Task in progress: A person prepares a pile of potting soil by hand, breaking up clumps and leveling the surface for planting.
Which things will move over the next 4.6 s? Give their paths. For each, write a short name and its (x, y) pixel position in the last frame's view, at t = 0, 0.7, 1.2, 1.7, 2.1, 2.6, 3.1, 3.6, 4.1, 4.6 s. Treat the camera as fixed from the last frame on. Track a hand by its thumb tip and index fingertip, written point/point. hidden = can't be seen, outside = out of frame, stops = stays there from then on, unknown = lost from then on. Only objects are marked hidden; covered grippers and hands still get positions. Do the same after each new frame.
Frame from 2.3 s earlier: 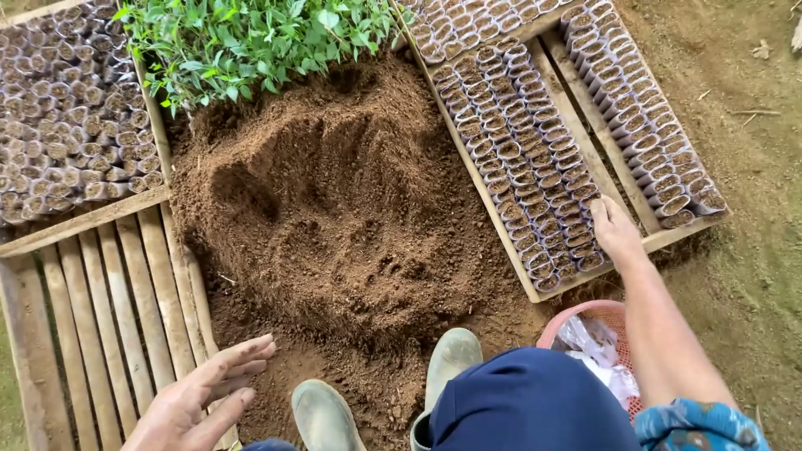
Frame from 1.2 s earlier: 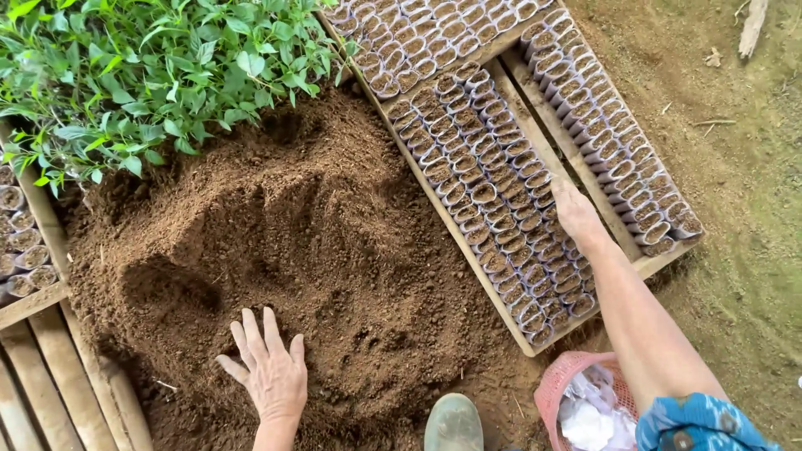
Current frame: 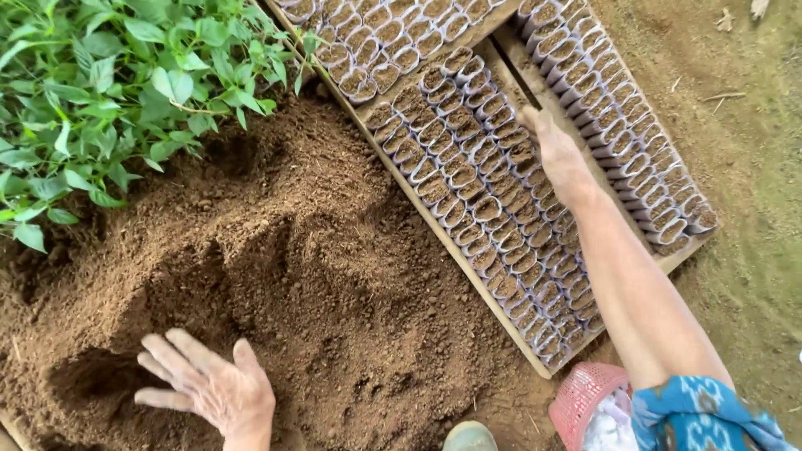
pile of brown potting soil: (251, 294) (251, 294) (251, 294) (251, 294) (251, 294) (251, 294) (251, 294) (273, 307) (283, 315) (286, 312)
left hand: (239, 343)/(166, 335) (251, 303)/(201, 291) (254, 306)/(207, 295) (258, 306)/(215, 296) (261, 306)/(220, 295) (268, 296)/(232, 283) (154, 395)/(84, 403) (238, 366)/(220, 343) outside/(186, 445) outside
right hand: (541, 111)/(516, 111) (518, 68)/(505, 62) (493, 34)/(492, 38) (467, 42)/(471, 53) (447, 50)/(466, 28) (359, 144)/(350, 95) (344, 186)/(331, 158) (308, 307)/(258, 323) (317, 389)/(298, 401) (395, 288)/(375, 282)

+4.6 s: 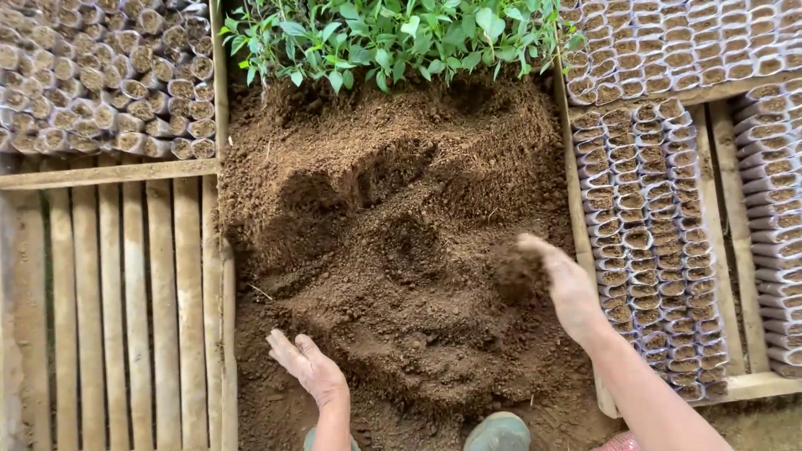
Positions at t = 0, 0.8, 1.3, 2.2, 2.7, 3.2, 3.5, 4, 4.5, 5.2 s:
pile of brown potting soil: (401, 244) (402, 245) (403, 256) (401, 251) (403, 250) (402, 247) (400, 247) (406, 257) stops
left hand: (300, 338)/(273, 333) (395, 276)/(386, 247) (372, 277)/(376, 248) (374, 299)/(383, 335) (359, 331)/(374, 304) (360, 324)/(367, 309) (346, 335)/(334, 316) (341, 359)/(363, 378) (386, 362)/(418, 371) (384, 298)/(396, 268)
right hand: (543, 252)/(517, 244) (418, 241)/(404, 232) (463, 240)/(447, 222) (428, 174)/(412, 175) (547, 246)/(526, 239) (498, 288)/(490, 279) (480, 293)/(471, 276) (524, 304)/(507, 302) (468, 322)/(462, 336) (423, 279)/(406, 262)

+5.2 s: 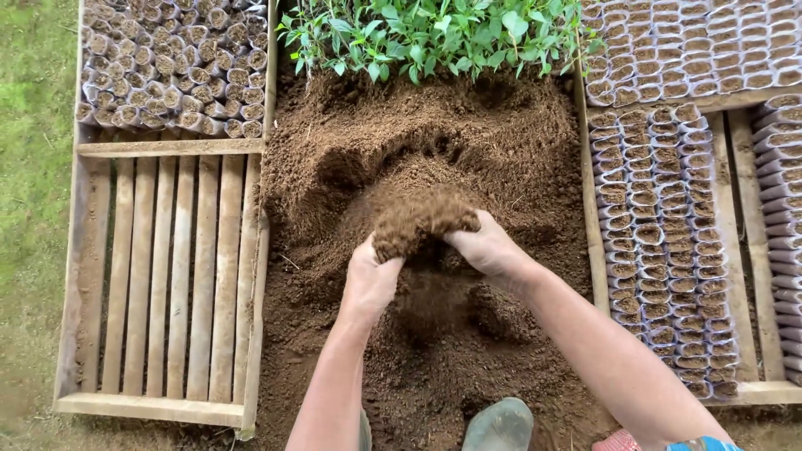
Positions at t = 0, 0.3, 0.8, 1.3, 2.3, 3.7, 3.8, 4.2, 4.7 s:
left hand: (398, 262)/(410, 236) (380, 233)/(391, 215) (330, 263)/(324, 257) (370, 316)/(373, 297) (406, 276)/(427, 284) (341, 287)/(349, 267) (338, 298)/(339, 265) (320, 319)/(313, 293) (348, 316)/(339, 303)
right hand: (434, 242)/(420, 226) (456, 196)/(439, 184) (527, 198)/(512, 196) (514, 283)/(506, 268) (439, 218)/(443, 249) (511, 186)/(486, 175) (510, 176)/(483, 153) (493, 198)/(484, 193) (532, 282)/(528, 277)

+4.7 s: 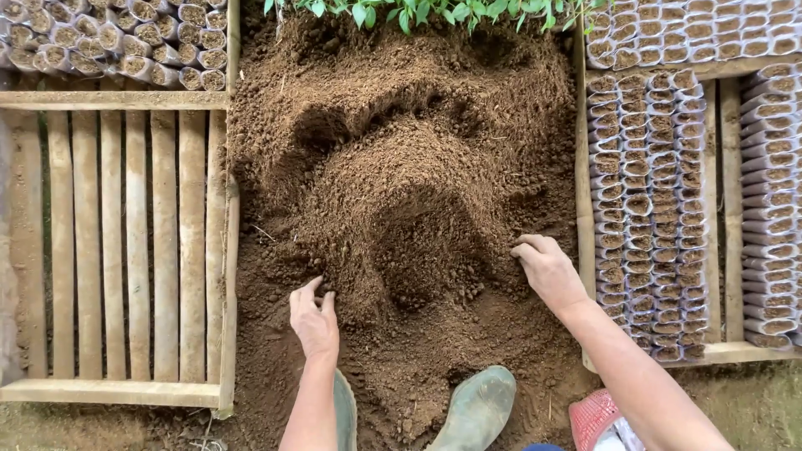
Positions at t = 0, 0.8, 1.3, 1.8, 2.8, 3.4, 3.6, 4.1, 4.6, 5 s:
pile of brown potting soil: (403, 207) (406, 204) (407, 204) (406, 214) (407, 205) (403, 197) (401, 200) (400, 168) (397, 167) (402, 179)
left hand: (329, 293)/(319, 279) (358, 313)/(357, 310) (409, 392)/(413, 418) (404, 303)/(405, 283) (415, 276)/(414, 282) (413, 287)/(340, 266) (407, 260)/(355, 237) (361, 165)/(358, 143) (316, 120)/(291, 113) (366, 204)/(333, 168)
right hand: (519, 256)/(515, 251) (475, 314)/(463, 307) (459, 338)/(437, 324) (430, 308)/(428, 300) (454, 275)/(438, 268) (449, 268)/(468, 243) (461, 253)/(466, 265) (425, 153)/(430, 149) (457, 96)/(465, 69) (371, 217)/(366, 202)

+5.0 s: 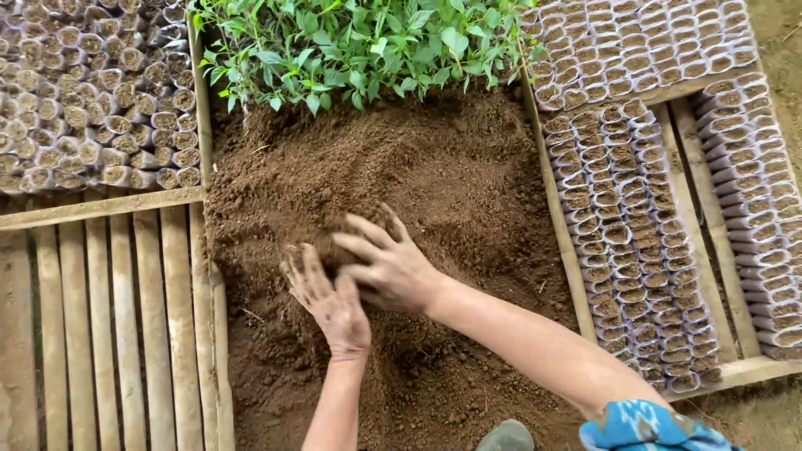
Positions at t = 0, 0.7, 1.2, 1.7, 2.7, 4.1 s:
pile of brown potting soil: (376, 244) (381, 244) (384, 248) (362, 238) (351, 244) (328, 248)
left hand: (343, 276)/(307, 245) (361, 363)/(323, 345) (306, 326)/(275, 308) (311, 324)/(279, 306) (319, 325)/(285, 306) (323, 324)/(288, 302)
right hand: (352, 286)/(344, 273) (423, 311)/(401, 305) (445, 97)/(475, 88) (398, 92)/(412, 85) (242, 149)/(242, 121) (318, 204)/(349, 217)

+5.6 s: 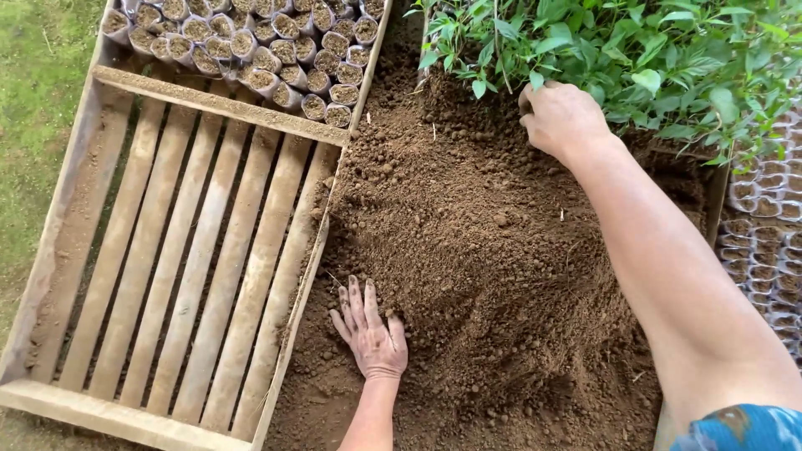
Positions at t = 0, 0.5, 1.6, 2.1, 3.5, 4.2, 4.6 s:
right hand: (526, 118)/(526, 108) (429, 93)/(432, 103) (522, 209)/(514, 205) (515, 137)/(507, 133) (554, 170)/(552, 167) (596, 142)/(618, 132) (594, 246)/(590, 267)

